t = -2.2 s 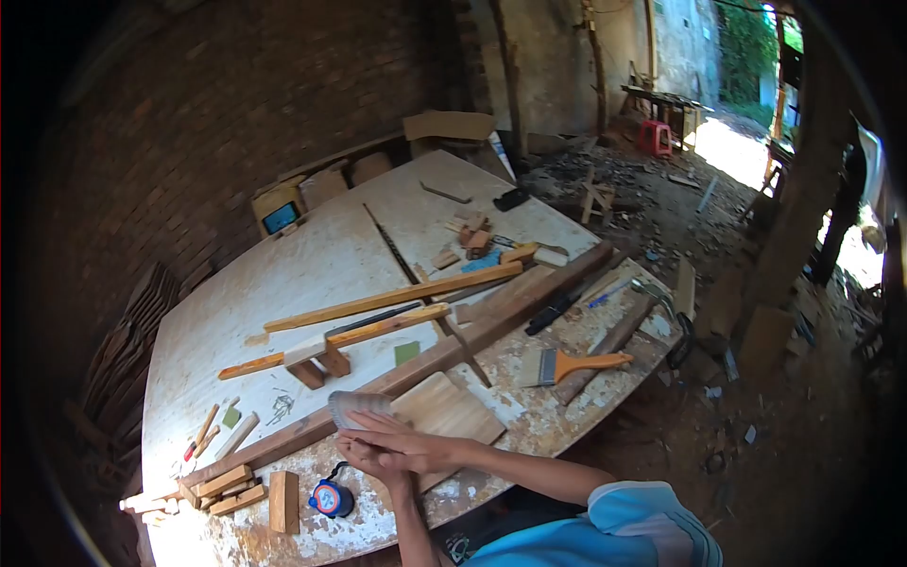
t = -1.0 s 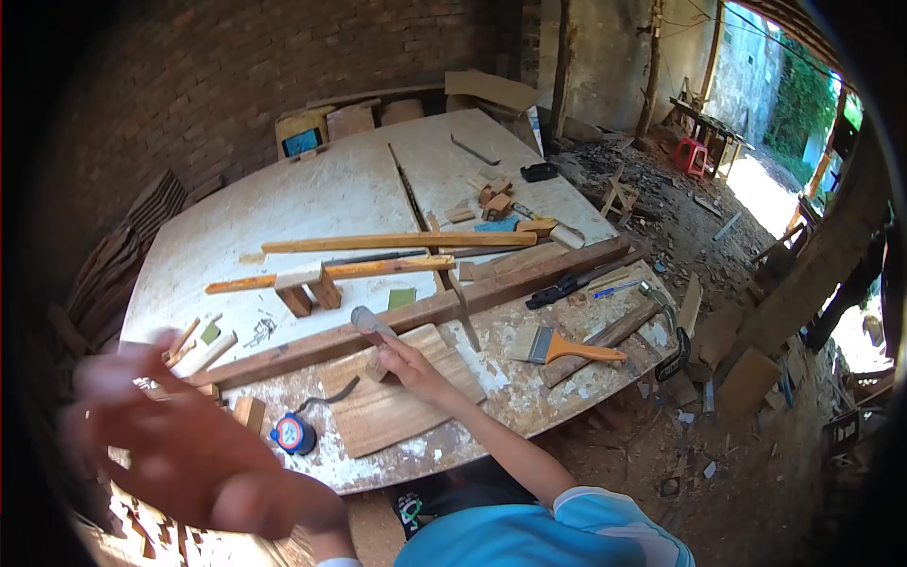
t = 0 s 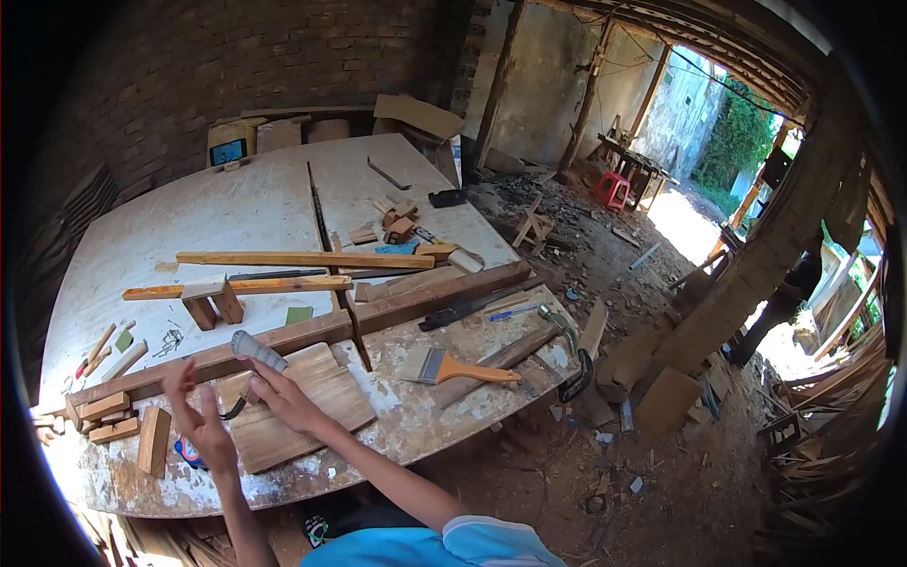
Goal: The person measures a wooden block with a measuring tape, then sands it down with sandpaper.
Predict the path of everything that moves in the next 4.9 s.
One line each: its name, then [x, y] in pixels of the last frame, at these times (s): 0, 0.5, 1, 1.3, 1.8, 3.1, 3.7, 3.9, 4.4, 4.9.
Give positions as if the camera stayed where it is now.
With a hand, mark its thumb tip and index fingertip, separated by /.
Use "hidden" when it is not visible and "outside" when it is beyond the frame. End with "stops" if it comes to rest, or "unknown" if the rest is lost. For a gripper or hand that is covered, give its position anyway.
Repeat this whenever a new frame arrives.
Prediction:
small wooden block: [252, 390] [247, 396] [260, 404] [253, 405] [240, 406] [246, 403] [252, 410] [250, 414] [249, 405] [255, 402]
folded sandpaper sheet: [256, 352] [258, 353] [260, 353] [267, 360] [264, 361] [256, 359] [236, 371] [228, 376] [244, 363] [251, 363]
left hand: [202, 390]/[190, 366] [234, 391]/[245, 390] [230, 393]/[251, 395] [227, 399]/[246, 394] [183, 416]/[180, 391] unknown
right hand: [254, 380]/[246, 354] [246, 397]/[240, 362] [249, 411]/[240, 366] [260, 410]/[251, 372] [242, 402]/[246, 370] [246, 393]/[243, 369] [260, 439]/[241, 387] [255, 461]/[231, 394] [257, 413]/[252, 379] [267, 419]/[258, 380]

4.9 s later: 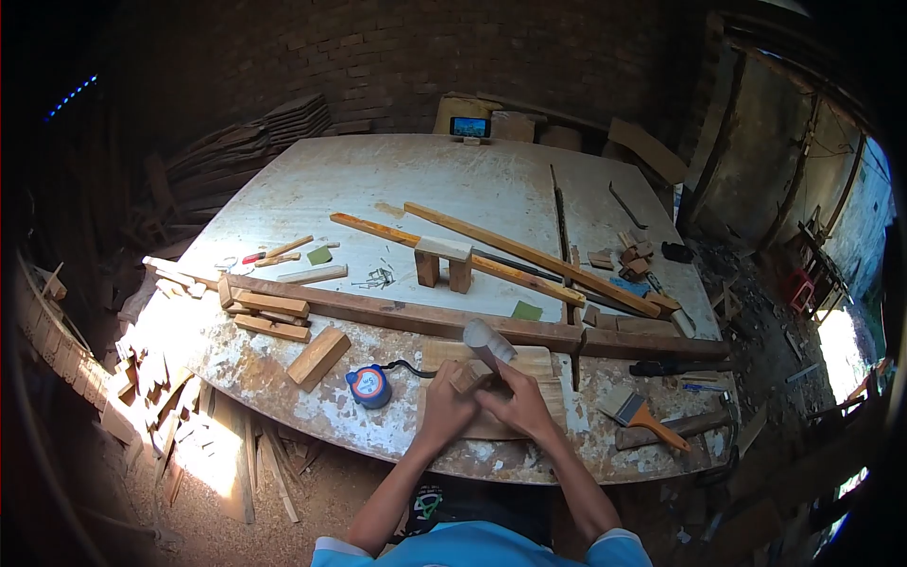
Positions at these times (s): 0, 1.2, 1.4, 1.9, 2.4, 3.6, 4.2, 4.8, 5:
small wooden block: [469, 377] [462, 384] [468, 374] [481, 388] [467, 411] [459, 365] [487, 400] [511, 378] [531, 404]
folded sandpaper sheet: [488, 343] [467, 341] [486, 355] [506, 415] [498, 393] [478, 405] [514, 449] [524, 429] [527, 423]
left hand: [482, 395]/[471, 374] [482, 385]/[472, 367] [482, 391]/[469, 365] [480, 379]/[494, 372] [466, 391]/[464, 370] [462, 358]/[465, 344] [491, 386]/[487, 371] [515, 367]/[511, 350] [519, 358]/[513, 341]
right hand: [481, 399]/[484, 359] [494, 389]/[479, 357] [515, 387]/[505, 363] [513, 424]/[497, 380] [484, 413]/[498, 351] [471, 409]/[477, 368] [512, 397]/[510, 352] [527, 343]/[509, 311] [533, 352]/[517, 323]

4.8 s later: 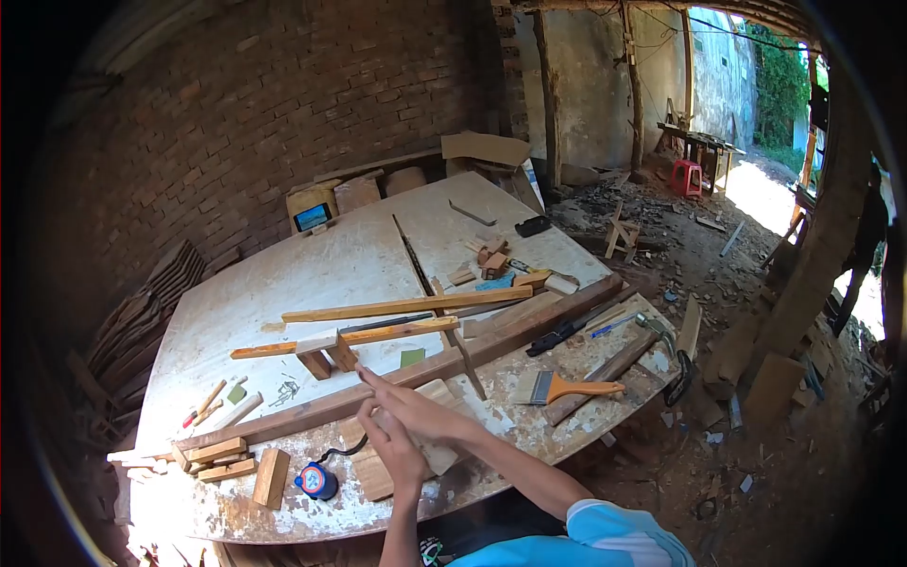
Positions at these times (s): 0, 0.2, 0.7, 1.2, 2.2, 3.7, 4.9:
small wooden block: [390, 422] [418, 435] [377, 440] [377, 424] [373, 445] [366, 448] [357, 446]
folded sandpaper sheet: [430, 457] [432, 451] [436, 436] [403, 437] [388, 442] [384, 434] [373, 438]
left hand: [384, 413]/[379, 401] [383, 404]/[376, 393] [334, 422]/[347, 405] [362, 421]/[368, 405] [351, 420]/[339, 395] [334, 442]/[331, 420] [334, 437]/[326, 413]
right hand: [379, 390]/[363, 370] [393, 394]/[378, 376] [417, 411]/[415, 394] [408, 452]/[392, 420] [401, 454]/[371, 423] [397, 450]/[362, 425] [393, 453]/[359, 428]

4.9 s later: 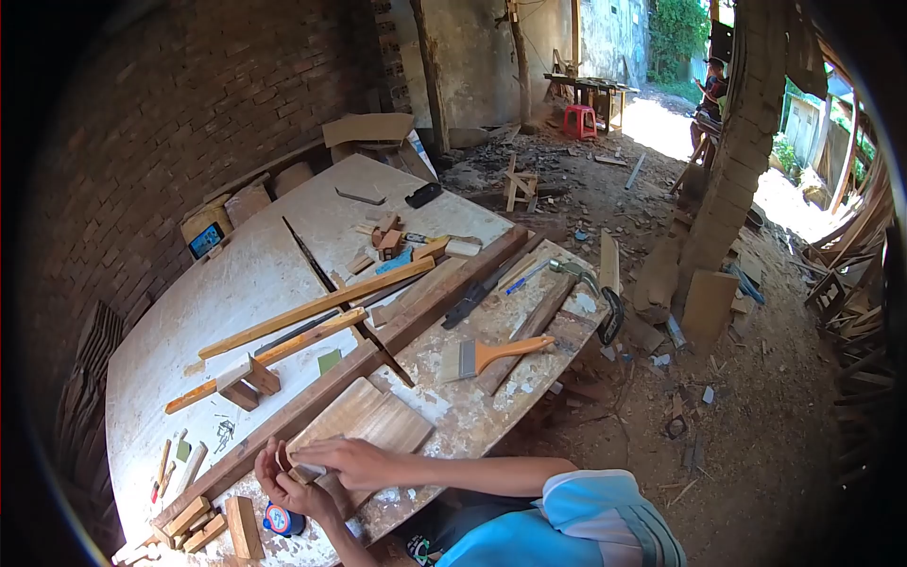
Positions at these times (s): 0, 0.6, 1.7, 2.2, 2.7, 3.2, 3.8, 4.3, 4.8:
small wooden block: [302, 473] [313, 468] [321, 469] [318, 472] [315, 478] [317, 444] [313, 448] [301, 461] [305, 459]
folded sandpaper sheet: [313, 461] [320, 455] [326, 452] [335, 442] [314, 465] [332, 434] [323, 438] [304, 451] [311, 441]
left hand: [276, 470]/[260, 448] [283, 470]/[266, 448] [292, 471]/[274, 446] [286, 474]/[272, 451] [288, 473]/[270, 457] [269, 431]/[277, 414] [273, 432]/[265, 422] [273, 450]/[278, 448] [271, 449]/[285, 448]
right hand: [338, 469]/[296, 454] [345, 462]/[307, 443] [346, 459]/[306, 443] [341, 467]/[309, 453] [342, 474]/[299, 454] [349, 448]/[307, 420] [353, 452]/[310, 426] [330, 461]/[287, 436] [337, 456]/[295, 431]

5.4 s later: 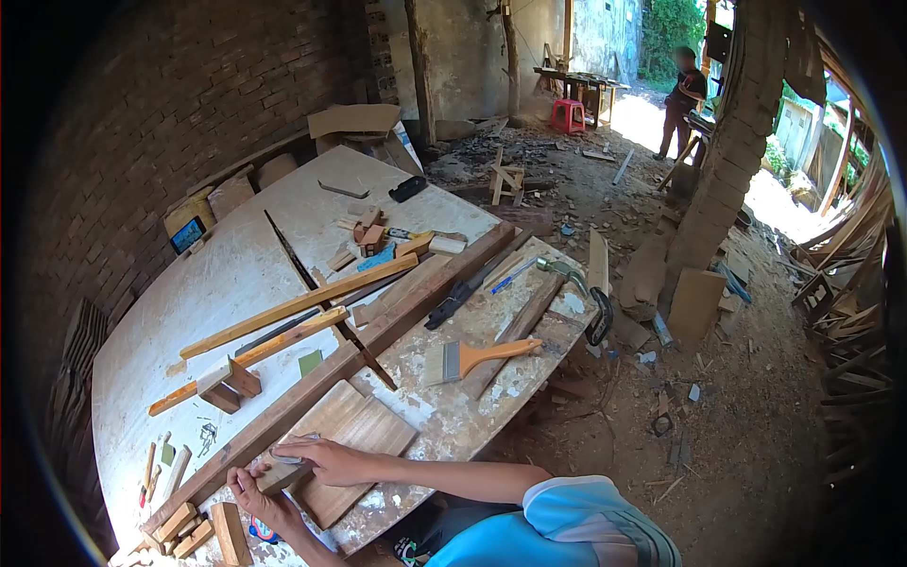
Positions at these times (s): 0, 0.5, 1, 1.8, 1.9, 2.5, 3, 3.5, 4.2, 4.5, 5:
small wooden block: [279, 476] [289, 478] [283, 482] [283, 479] [274, 482] [286, 483] [291, 478] [289, 466] [285, 478] [297, 456] [303, 460]
folded sandpaper sheet: [295, 454] [299, 453] [298, 465] [297, 463] [282, 473] [295, 456] [309, 452] [310, 452] [299, 469] [314, 439] [323, 442]
left hand: [236, 471]/[239, 467] [254, 475]/[257, 472] [257, 479]/[256, 474] [251, 483]/[266, 479] [253, 487]/[264, 482] [257, 489]/[271, 479] [266, 484]/[279, 484] [279, 471]/[277, 468] [269, 467]/[281, 472] [281, 458]/[274, 444] [285, 459]/[286, 461]
right hand: [320, 468]/[275, 448] [322, 469]/[276, 451] [326, 476]/[284, 459] [315, 484]/[278, 461] [311, 490]/[272, 469] [314, 469]/[281, 456] [331, 479]/[292, 461] [332, 464]/[294, 449] [323, 471]/[282, 451] [344, 458]/[306, 433] [344, 466]/[291, 437]

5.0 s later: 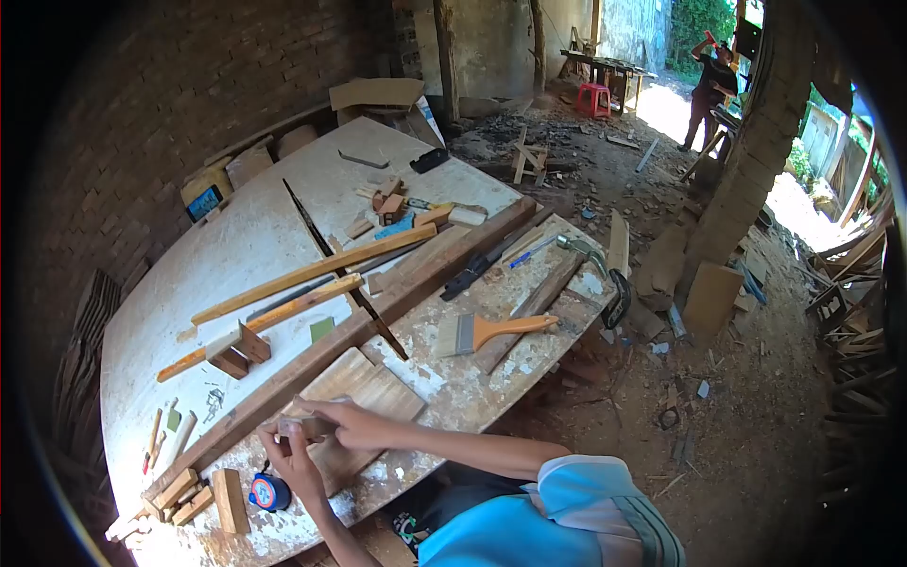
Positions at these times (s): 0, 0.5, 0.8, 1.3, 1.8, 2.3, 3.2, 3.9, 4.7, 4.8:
small wooden block: [308, 427] [301, 449] [296, 435] [294, 447] [303, 451] [294, 438] [301, 438] [291, 432] [295, 409] [299, 399]
folded sandpaper sheet: [329, 410] [318, 417] [300, 415] [295, 427] [299, 431] [317, 413] [291, 421] [303, 407] [343, 373] [372, 357]
left hand: [289, 426]/[290, 428] [293, 457]/[274, 444] [311, 435]/[290, 425] [306, 443]/[291, 438] [315, 448]/[291, 432] [287, 437]/[280, 429] [287, 435]/[289, 434] [258, 435]/[273, 433] [262, 400]/[291, 392] [288, 401]/[304, 386]
right hand: [349, 435]/[297, 403] [348, 432]/[303, 410] [336, 432]/[286, 404] [334, 434]/[278, 420] [341, 436]/[282, 430] [344, 423]/[296, 405] [330, 436]/[282, 424] [332, 419]/[287, 409] [349, 380]/[336, 333] [371, 363]/[363, 316]

